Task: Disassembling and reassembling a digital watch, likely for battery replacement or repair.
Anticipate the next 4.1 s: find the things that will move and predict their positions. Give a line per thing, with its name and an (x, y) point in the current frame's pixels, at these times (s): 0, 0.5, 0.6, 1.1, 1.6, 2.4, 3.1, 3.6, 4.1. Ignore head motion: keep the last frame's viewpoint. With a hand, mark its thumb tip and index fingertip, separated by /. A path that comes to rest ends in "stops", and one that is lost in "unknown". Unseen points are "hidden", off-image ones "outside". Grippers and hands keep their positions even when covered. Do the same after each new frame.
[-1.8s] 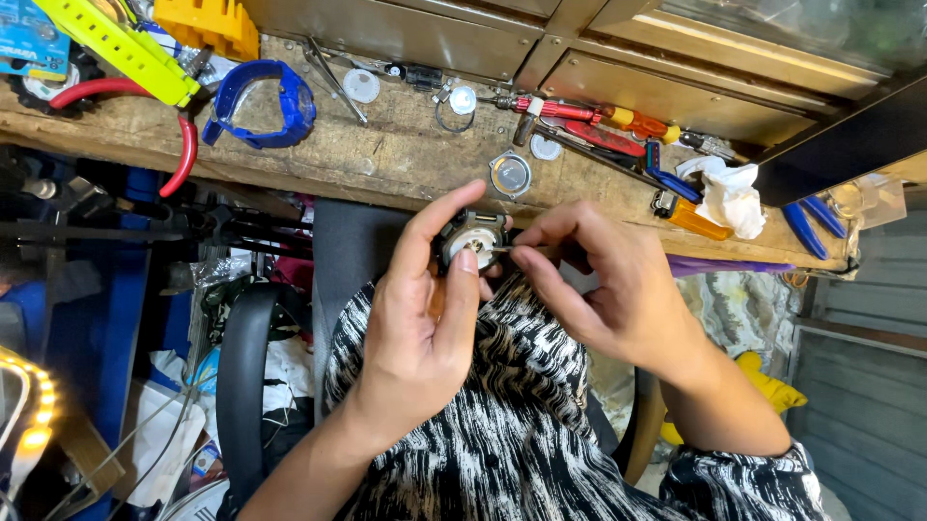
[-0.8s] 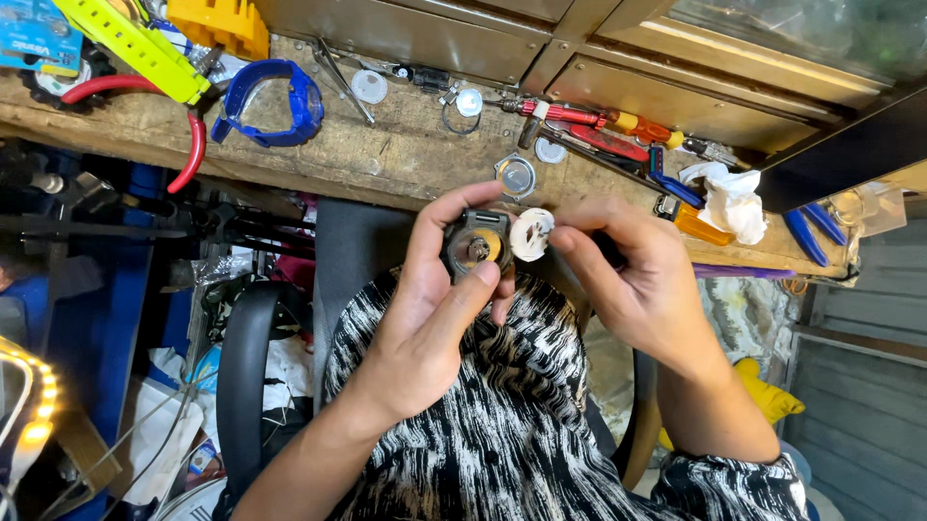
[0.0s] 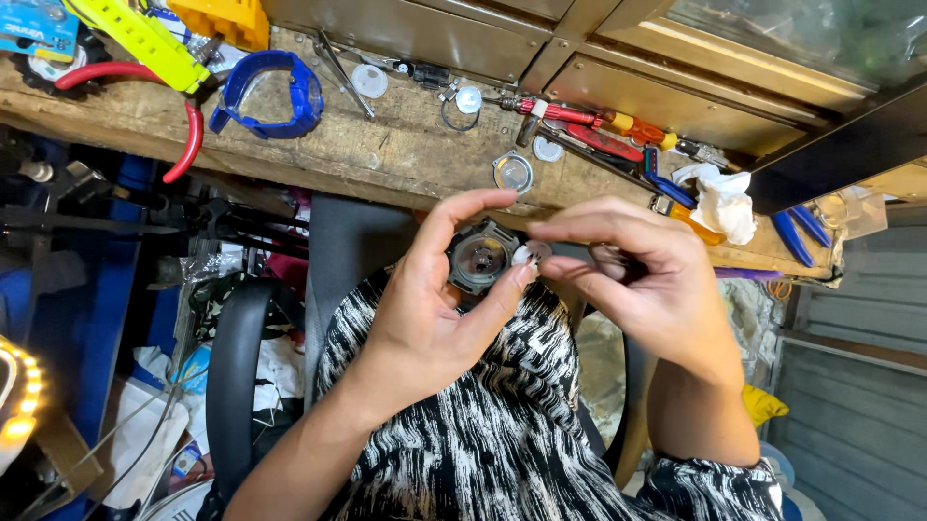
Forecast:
dark digital watch case: (482, 256) (466, 232) (465, 232) (467, 232) (465, 232) (463, 230) (467, 234) (463, 233) (469, 238)
white round inner cover: (530, 258) (562, 231) (556, 235) (570, 229) (547, 236) (553, 235) (549, 234) (513, 231) (480, 242)
metal tweezers: (608, 258) (636, 223) (636, 218) (639, 233) (615, 225) (613, 226) (615, 228) (584, 226) (567, 239)
left hand: (524, 269)/(512, 196) (490, 269)/(484, 180) (489, 274)/(480, 177) (464, 238)/(484, 179) (476, 244)/(476, 177) (484, 238)/(475, 180) (488, 246)/(478, 176) (481, 276)/(469, 177) (480, 288)/(475, 179)
right hand: (550, 262)/(544, 223) (571, 237)/(584, 164) (567, 237)/(562, 204) (596, 234)/(576, 234) (564, 243)/(553, 219) (568, 241)/(559, 210) (560, 242)/(567, 210) (527, 239)/(539, 221) (504, 237)/(510, 231)

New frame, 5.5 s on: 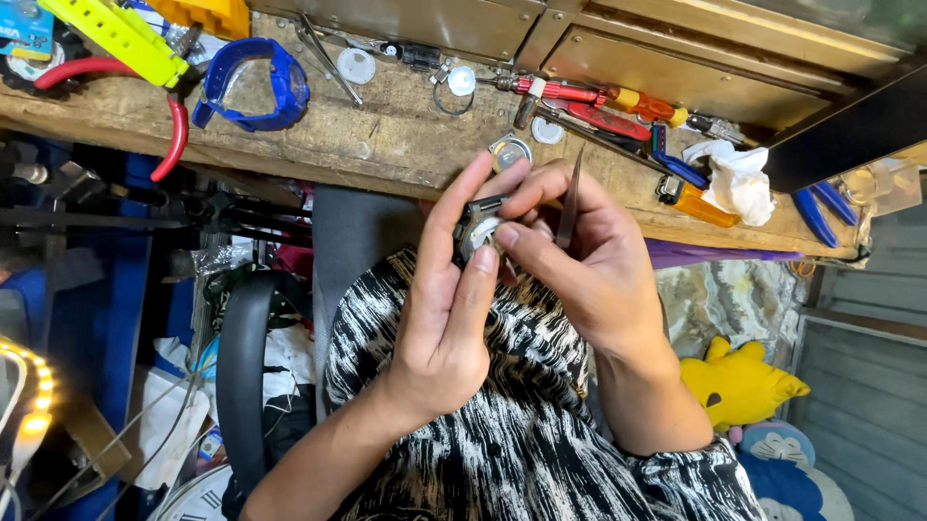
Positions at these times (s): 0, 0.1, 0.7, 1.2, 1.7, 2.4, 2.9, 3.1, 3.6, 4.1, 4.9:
dark digital watch case: (479, 230) (478, 229) (491, 235) (502, 234) (511, 240) (470, 219) (411, 209) (396, 197) (405, 176) (439, 171) (469, 188)
white round inner cover: (485, 234) (482, 234) (494, 240) (505, 239) (515, 245) (471, 225) (412, 213) (397, 200) (408, 177) (442, 174) hidden
metal tweezers: (569, 203) (577, 219) (581, 224) (597, 197) (606, 211) (598, 225) (604, 138) (606, 106) (592, 103) stops
round metal case back: (510, 153) (510, 153) (510, 153) (510, 153) (510, 153) (510, 153) (510, 153) (510, 153) (508, 169) (491, 184) (477, 195)
left hand: (485, 255)/(483, 163) (484, 250)/(479, 160) (498, 258)/(502, 167) (504, 249)/(520, 171) (505, 255)/(479, 148) (473, 235)/(468, 155) (424, 213)/(426, 173) (410, 200)/(406, 164) (386, 188)/(410, 126) (419, 184)/(445, 116) (481, 205)/(462, 113)
right hand: (505, 235)/(518, 216) (502, 231)/(509, 219) (523, 234)/(525, 230) (521, 235)/(548, 218) (525, 252)/(559, 228) (538, 242)/(557, 205) (642, 115)/(634, 95) (613, 118)/(621, 75) (520, 205)/(506, 156) (510, 175)/(500, 144) (476, 184)/(473, 144)

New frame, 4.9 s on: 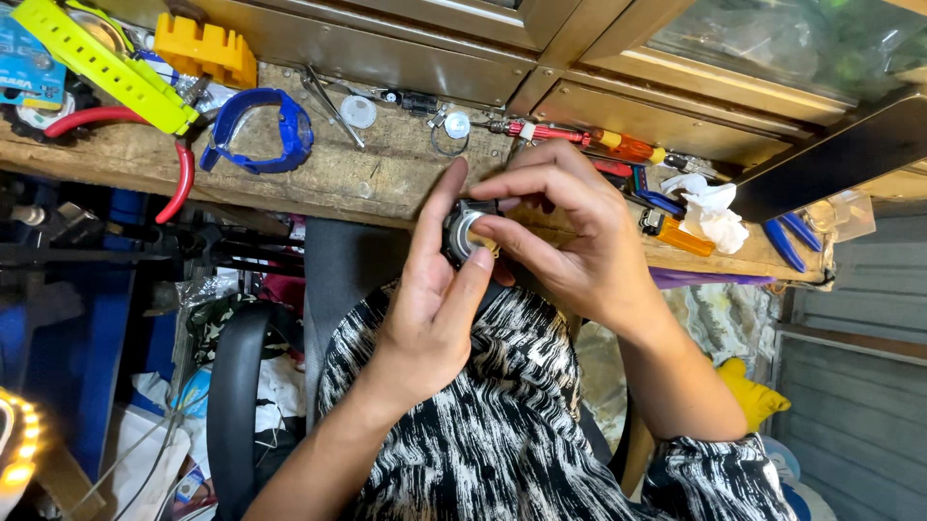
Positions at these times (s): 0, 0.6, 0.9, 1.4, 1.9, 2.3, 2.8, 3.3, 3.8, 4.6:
dark digital watch case: (468, 233) (468, 235) (471, 234) (484, 236) (483, 237) (483, 237) (479, 212) (452, 188) (424, 181) (411, 178)
round metal case back: (474, 236) (473, 236) (474, 239) (487, 240) (488, 241) (486, 239) (478, 213) (453, 188) (424, 181) (410, 178)
left hand: (480, 249)/(460, 163) (484, 253)/(469, 171) (489, 254)/(476, 173) (497, 261)/(483, 174) (501, 259)/(491, 170) (496, 254)/(484, 165) (475, 244)/(414, 166) (446, 212)/(448, 202) (431, 210)/(425, 188) (416, 205)/(407, 186)
right hand: (475, 229)/(472, 194) (486, 241)/(495, 209) (499, 240)/(508, 230) (505, 241)/(520, 222) (500, 243)/(514, 226) (502, 236)/(514, 220) (497, 224)/(501, 191) (470, 192)/(485, 190) (526, 174)/(525, 154) (466, 160)/(473, 160)

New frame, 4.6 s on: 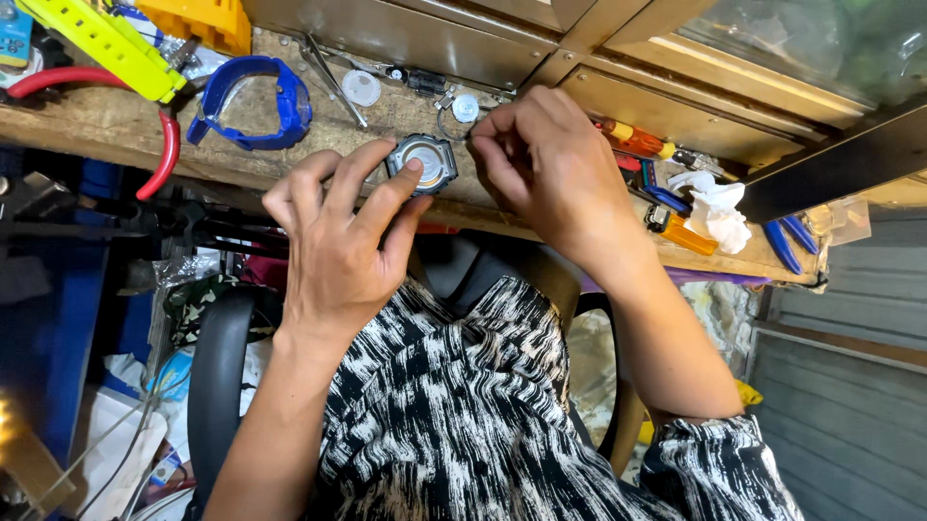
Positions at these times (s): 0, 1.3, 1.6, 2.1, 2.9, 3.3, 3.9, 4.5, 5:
right hand: (481, 148)/(488, 148) (442, 153)/(440, 143) (445, 155)/(439, 143) (448, 157)/(440, 146) (444, 151)/(440, 140) (581, 126)/(571, 116) (576, 132)/(568, 114) (546, 126)/(556, 111) (543, 131)/(552, 113)

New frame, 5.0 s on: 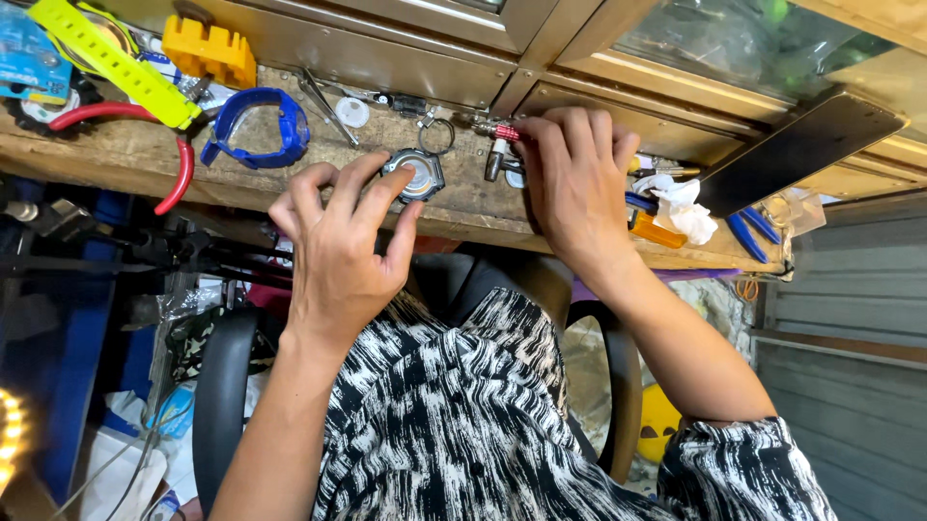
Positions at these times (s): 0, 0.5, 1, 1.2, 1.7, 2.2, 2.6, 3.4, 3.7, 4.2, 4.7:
red precision screwdriver: (507, 132) (544, 120) (485, 110) (484, 114) (482, 113) (481, 111) (477, 122) (446, 119) (460, 127) (467, 139) (454, 148)
right hand: (514, 139)/(520, 123) (526, 126)/(540, 107) (486, 102)/(471, 103) (484, 109)/(469, 111) (479, 106)/(467, 109) (475, 107)/(470, 110) (456, 122)/(466, 118) (460, 124)/(474, 114) (465, 144)/(455, 107) (442, 144)/(506, 140) (451, 148)/(459, 132)

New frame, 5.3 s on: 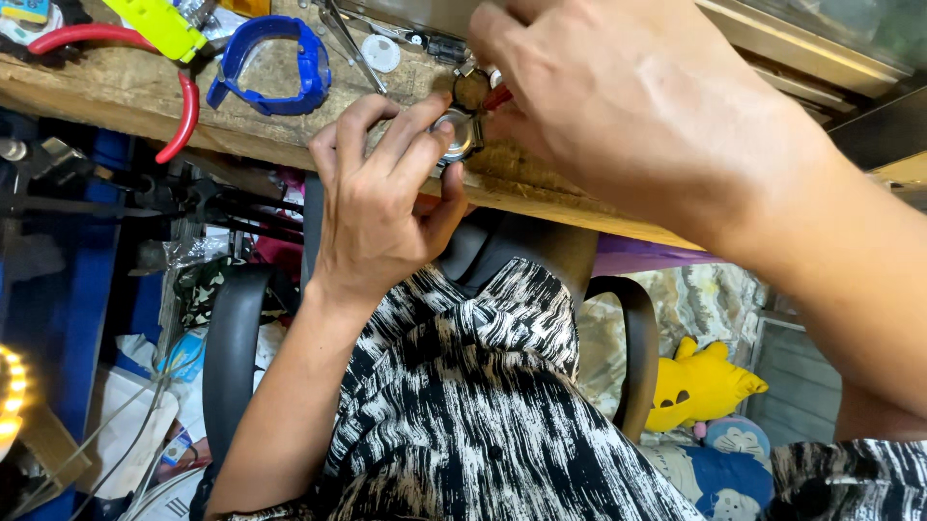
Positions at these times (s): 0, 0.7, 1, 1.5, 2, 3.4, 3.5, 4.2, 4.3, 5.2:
dark digital watch case: (455, 136) (456, 134) (453, 134) (453, 136) (460, 138) (398, 142) (373, 146) (377, 128) (359, 109) (418, 124)
round metal case back: (458, 136) (458, 134) (454, 134) (453, 134) (461, 136) (398, 142) (373, 146) (377, 128) (359, 109) (418, 124)
red precision screwdriver: (498, 95) hidden hidden hidden hidden (605, 110) (595, 122) (458, 95) (447, 73) (487, 143)
left hand: (458, 168)/(449, 142) (454, 166)/(453, 136) (456, 165)/(451, 137) (458, 167)/(447, 143) (461, 168)/(453, 136) (437, 158)/(374, 146) (417, 160)/(350, 150) (429, 148)/(345, 130) (425, 137)/(329, 114) (442, 158)/(418, 133)
right hand: (487, 102)/(529, 61) (474, 109)/(524, 111) (506, 100)/(520, 116) (473, 77)/(552, 93) (509, 80)/(550, 119) (606, 117)/(601, 97) (591, 123)/(590, 107) (456, 105)/(435, 77) (441, 86)/(427, 57) (462, 143)/(447, 128)

